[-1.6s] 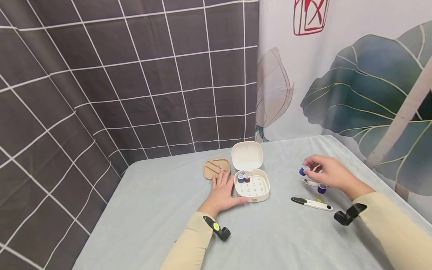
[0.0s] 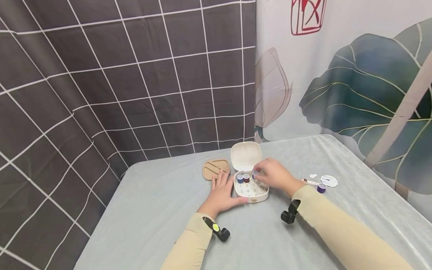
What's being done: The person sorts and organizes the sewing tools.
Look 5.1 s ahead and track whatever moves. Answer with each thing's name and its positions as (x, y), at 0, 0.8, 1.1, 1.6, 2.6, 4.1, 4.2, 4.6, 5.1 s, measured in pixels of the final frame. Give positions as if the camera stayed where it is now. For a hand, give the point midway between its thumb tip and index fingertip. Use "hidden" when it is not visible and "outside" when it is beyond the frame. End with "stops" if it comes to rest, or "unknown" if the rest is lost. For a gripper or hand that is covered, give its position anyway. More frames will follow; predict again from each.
purple thread spool: (321, 188) (321, 188) (321, 188) (321, 188) hidden (322, 188) (322, 188) (319, 180) (300, 168)
right hand: (258, 176) (254, 178) (254, 178) (255, 178) (279, 170) (325, 188) (326, 189) (322, 181) (303, 168)

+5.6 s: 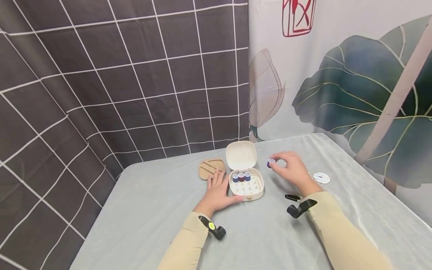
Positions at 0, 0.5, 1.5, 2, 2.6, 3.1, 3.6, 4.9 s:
purple thread spool: (271, 163) (260, 169) (255, 177) stops
right hand: (274, 161) (262, 167) (257, 176) (256, 176) (256, 174) (255, 174) (255, 168) (253, 183)

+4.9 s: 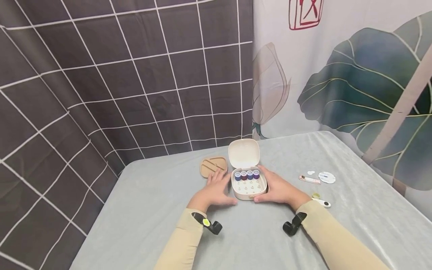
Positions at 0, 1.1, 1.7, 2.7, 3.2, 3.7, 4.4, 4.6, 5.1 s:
tan wooden insert tray: (214, 167) (220, 168) (220, 173) (242, 177) (255, 181) (255, 182) (254, 183) (254, 183) (248, 181)
left hand: (238, 186) (224, 170) (224, 177) (247, 181) (260, 183) (261, 184) (260, 184) (259, 179) (242, 179)

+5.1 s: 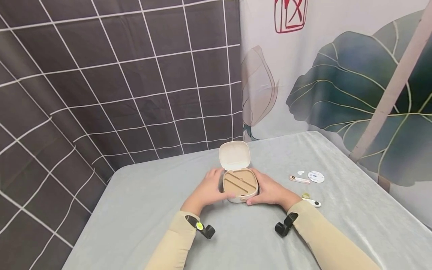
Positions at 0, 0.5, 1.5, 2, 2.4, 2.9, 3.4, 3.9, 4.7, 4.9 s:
black and white thread snips: (313, 202) (313, 202) (313, 202) (313, 202) (295, 200) (289, 194) (266, 180) (246, 176) (239, 179) (239, 179)
right hand: (248, 187) (248, 186) (275, 171) (296, 195) (297, 202) (292, 196) (270, 182) (250, 178) (241, 180) (240, 180)

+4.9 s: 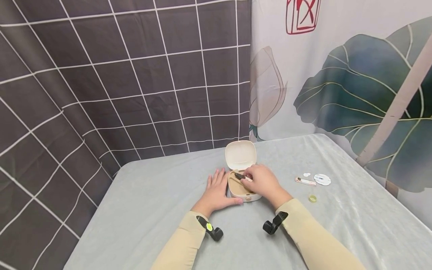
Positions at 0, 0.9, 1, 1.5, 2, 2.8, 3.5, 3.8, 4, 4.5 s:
small white needle tube: (306, 181) (306, 181) (306, 181) (306, 181) (306, 181) (301, 180) (296, 175) (290, 172) (285, 169) (265, 168)
right hand: (246, 180) (244, 179) (247, 176) (278, 164) (299, 170) (308, 184) (300, 178) (295, 174) (289, 172) (270, 171)

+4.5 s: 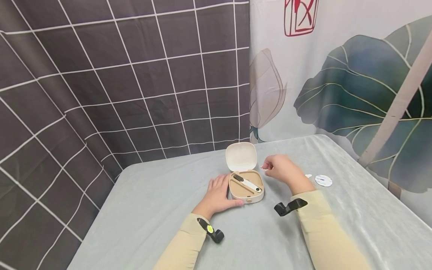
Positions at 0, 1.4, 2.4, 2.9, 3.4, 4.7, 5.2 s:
small white needle tube: (265, 170) (235, 184) (235, 184) (239, 185) stops
gold thimble ring: (314, 200) (314, 200) (314, 200) (314, 200) (314, 200) (303, 191) (277, 181)
right hand: (270, 172) (240, 185) (238, 185) (255, 171) (296, 181) (306, 193) (280, 183)

